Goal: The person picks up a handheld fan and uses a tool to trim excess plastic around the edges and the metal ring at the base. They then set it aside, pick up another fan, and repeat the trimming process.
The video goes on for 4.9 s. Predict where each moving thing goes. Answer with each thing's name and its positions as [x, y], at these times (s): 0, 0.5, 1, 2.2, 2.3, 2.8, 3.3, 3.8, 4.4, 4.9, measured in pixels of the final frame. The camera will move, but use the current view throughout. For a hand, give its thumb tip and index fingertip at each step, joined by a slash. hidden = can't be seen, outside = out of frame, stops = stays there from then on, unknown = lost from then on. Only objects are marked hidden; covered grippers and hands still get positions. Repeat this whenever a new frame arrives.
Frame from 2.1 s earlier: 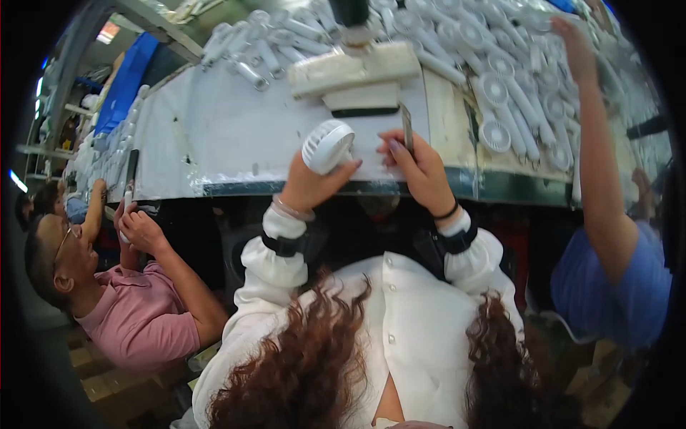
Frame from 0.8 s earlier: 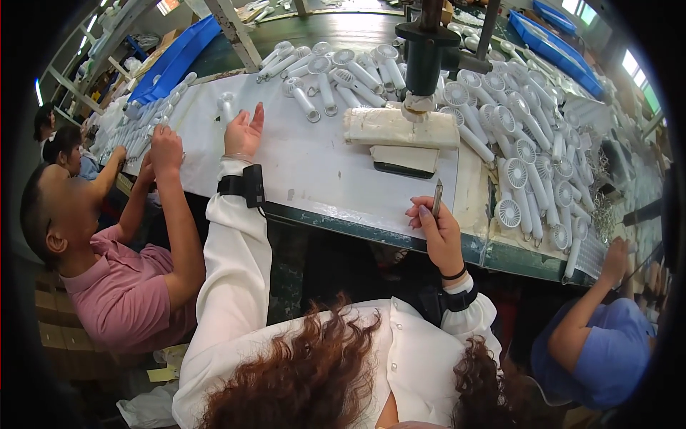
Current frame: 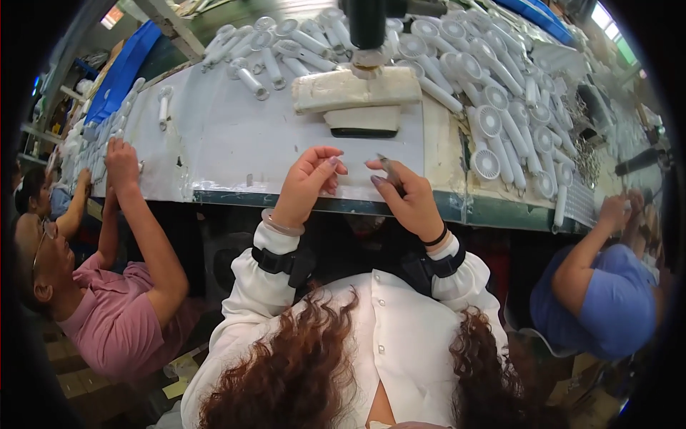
white handheld fan: [480, 146] [480, 146] [472, 151] [398, 170] [391, 165] [330, 146] [340, 154] [349, 147] [343, 167] [336, 144]
slim metal trimming tool: [390, 172] [464, 172] hidden [446, 144] [440, 145] [406, 168] [403, 156] stops
right hand: [380, 181]/[372, 168] [470, 163]/[487, 145] [466, 160]/[479, 148] [430, 145]/[408, 143] [423, 147]/[404, 144] [381, 182]/[379, 157] [388, 169]/[385, 151] stops

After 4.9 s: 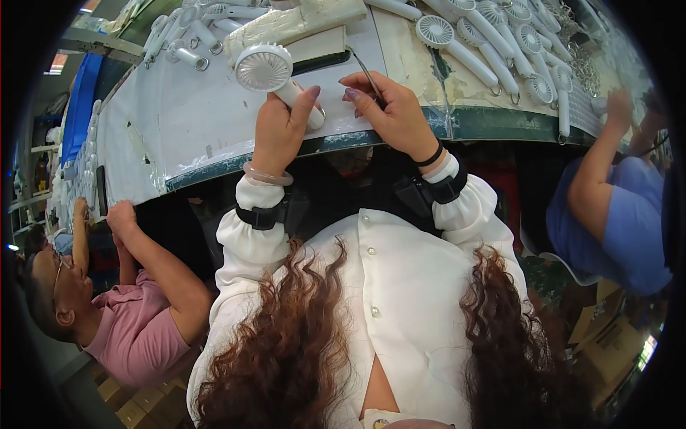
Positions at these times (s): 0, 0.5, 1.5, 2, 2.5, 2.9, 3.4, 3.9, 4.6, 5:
white handheld fan: [282, 85] [295, 86] [279, 106] [284, 82] [285, 103] [277, 118] [305, 148] [351, 141] [344, 137] [311, 125]
slim metal trimming tool: [368, 77] [369, 76] [369, 78] [367, 80] [367, 81] [368, 81] [367, 78] [403, 56] [380, 54] [348, 67]
left hand: [319, 92]/[311, 99] [333, 106]/[317, 103] [319, 114]/[312, 111] [317, 84]/[309, 90] [325, 110]/[314, 103] [322, 116]/[305, 99] [349, 139]/[330, 111] [333, 124]/[327, 115] [355, 136]/[341, 102] [318, 124]/[307, 90]
right hand: [353, 96]/[344, 82] [354, 94]/[345, 82] [355, 97]/[344, 83] [356, 96]/[344, 84] [356, 96]/[343, 85] [356, 97]/[343, 85] [355, 90]/[344, 80] [373, 69]/[360, 63] [356, 73]/[349, 68] [358, 83]/[359, 75]

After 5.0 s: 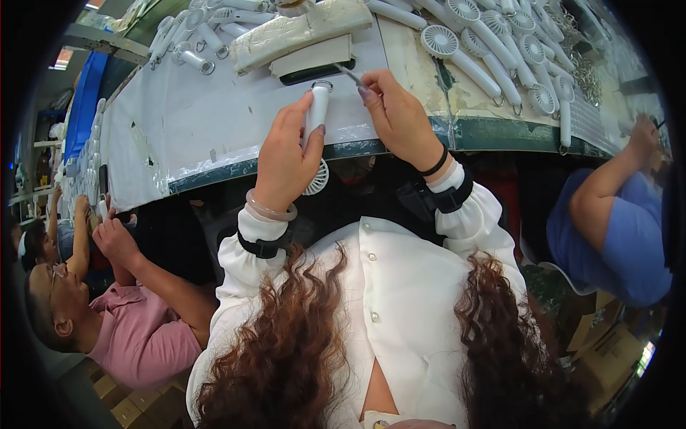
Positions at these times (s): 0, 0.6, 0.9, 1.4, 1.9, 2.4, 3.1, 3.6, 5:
white handheld fan: [314, 133] [304, 134] [301, 136] [301, 138] [301, 140] [298, 139] stops
slim metal trimming tool: [352, 76] [340, 93] [335, 99] [332, 107] [331, 108] [340, 111] [330, 107] stops
left hand: [322, 132]/[311, 98] [306, 133]/[298, 107] [306, 137]/[300, 108] unknown
right hand: [362, 92]/[362, 84] [361, 107]/[342, 88] [362, 115]/[335, 95] [360, 123]/[330, 106] stops

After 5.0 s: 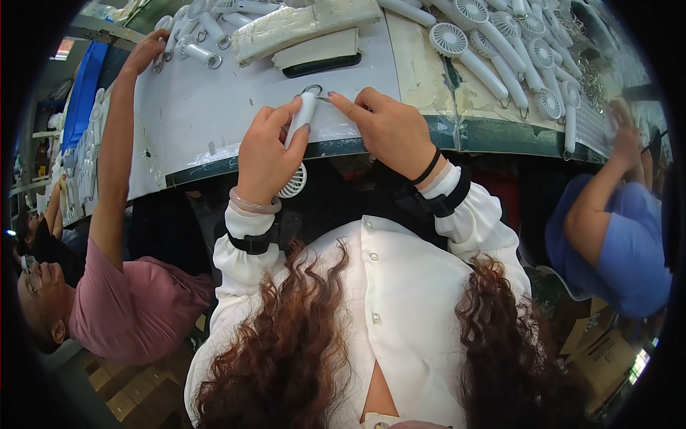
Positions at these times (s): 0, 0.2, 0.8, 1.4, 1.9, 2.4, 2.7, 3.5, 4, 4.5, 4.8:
slim metal trimming tool: [333, 102] [334, 102] [334, 100] [333, 102] [335, 105] [344, 105] [358, 86] [350, 92] [341, 102] stops
right hand: [362, 117]/[331, 97] [363, 118]/[332, 98] [364, 118]/[332, 94] [363, 118]/[331, 96] [362, 122]/[330, 99] [365, 119]/[331, 95] [358, 105]/[349, 81] [364, 104]/[356, 87] [367, 120]/[342, 94] [367, 122]/[339, 97] [367, 125]/[337, 99]

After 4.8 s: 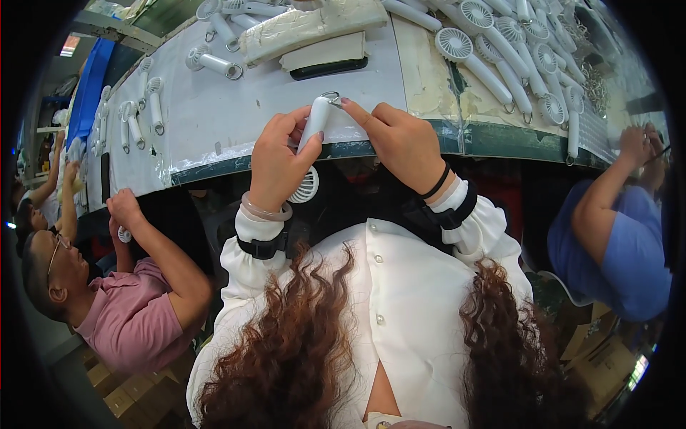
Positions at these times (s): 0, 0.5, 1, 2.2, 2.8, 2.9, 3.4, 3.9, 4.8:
white handheld fan: [311, 142] [311, 143] [311, 144] [320, 141] [294, 98] [310, 88] [307, 89] [302, 94] [310, 87]
slim metal trimming tool: [345, 107] [353, 111] [347, 108] [383, 69] [372, 72] [376, 71] [385, 69] stops
left hand: [317, 137]/[312, 111] [318, 136]/[313, 114] [318, 136]/[313, 114] [301, 134]/[317, 100] [313, 104]/[319, 96] [332, 105]/[331, 103] [326, 103]/[330, 96] [334, 102]/[330, 97] [339, 99]/[333, 102]
right hand: [372, 129]/[343, 103] [377, 128]/[344, 105] [379, 124]/[348, 103] [361, 83]/[359, 90] [361, 83]/[359, 84] [365, 81]/[361, 80] [371, 78]/[365, 78] stops

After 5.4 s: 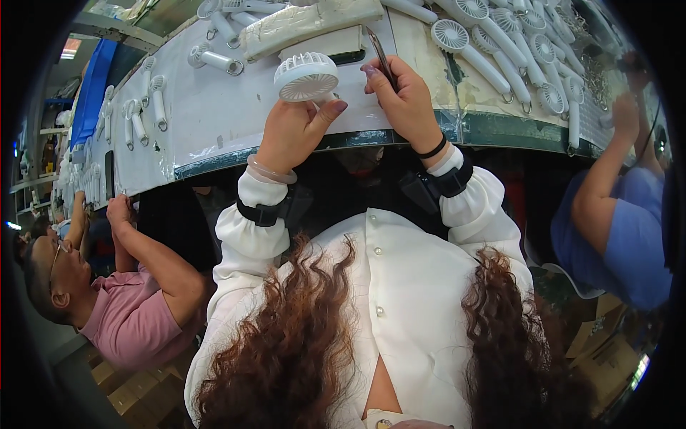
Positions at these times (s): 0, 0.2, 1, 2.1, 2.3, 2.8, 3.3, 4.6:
white handheld fan: [311, 85] [311, 87] [308, 65] [309, 82] [310, 84] [308, 87] [302, 92] [349, 143]
slim metal trimming tool: [383, 60] [382, 60] [381, 62] [381, 60] [382, 61] [381, 63] [381, 63] [393, 51]
left hand: [344, 105]/[328, 96] [349, 116]/[325, 100] [343, 86]/[325, 92] [338, 102]/[328, 84] [343, 107]/[328, 79] [336, 135]/[301, 122] [327, 135]/[301, 115] [356, 151]/[362, 121]

